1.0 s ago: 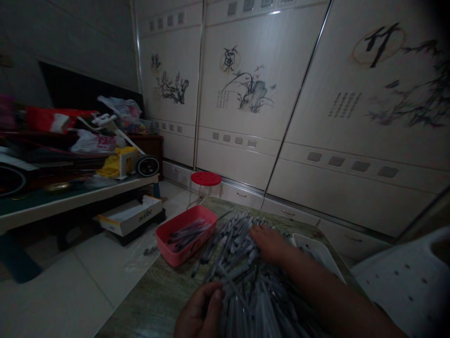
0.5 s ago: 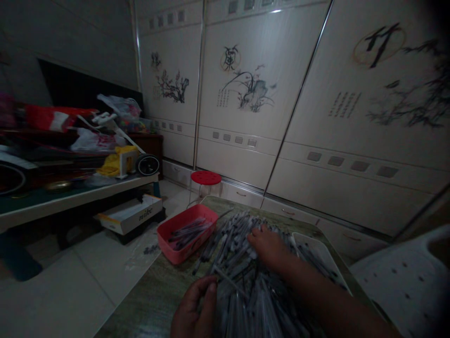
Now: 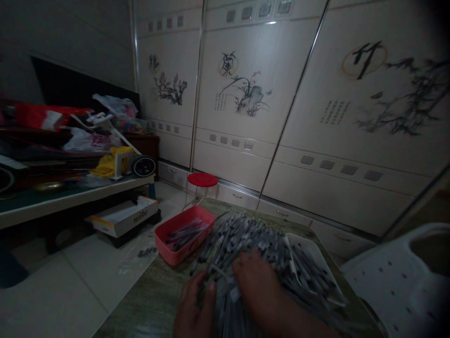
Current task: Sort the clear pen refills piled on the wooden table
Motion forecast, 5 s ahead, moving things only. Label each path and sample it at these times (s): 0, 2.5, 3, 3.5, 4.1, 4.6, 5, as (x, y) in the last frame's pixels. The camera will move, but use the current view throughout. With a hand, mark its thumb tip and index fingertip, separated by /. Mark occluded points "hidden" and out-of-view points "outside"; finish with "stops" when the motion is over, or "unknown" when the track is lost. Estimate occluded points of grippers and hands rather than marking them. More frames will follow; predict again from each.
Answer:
clear plastic pen barrel: (223, 275) hidden outside outside outside outside (255, 336)

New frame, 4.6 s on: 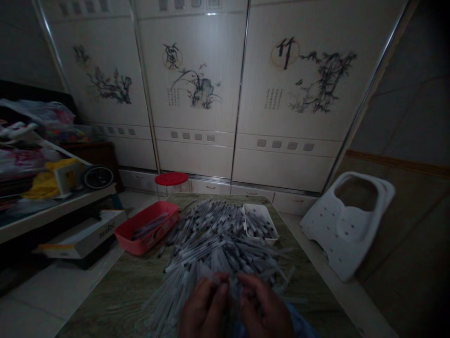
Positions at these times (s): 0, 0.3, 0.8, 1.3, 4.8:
clear plastic pen barrel: (214, 280) (200, 274) (187, 267) (182, 267) hidden
thin dark pen refill: hidden (231, 290) (230, 294) (222, 304) hidden
left hand: (230, 285)/(225, 279) (210, 271)/(212, 269) (201, 267)/(200, 264) (196, 264)/(195, 263) (210, 282)/(211, 274)
right hand: (242, 297)/(236, 279) (241, 295)/(232, 293) (238, 306)/(229, 299) (238, 307)/(230, 310) (250, 278)/(250, 288)

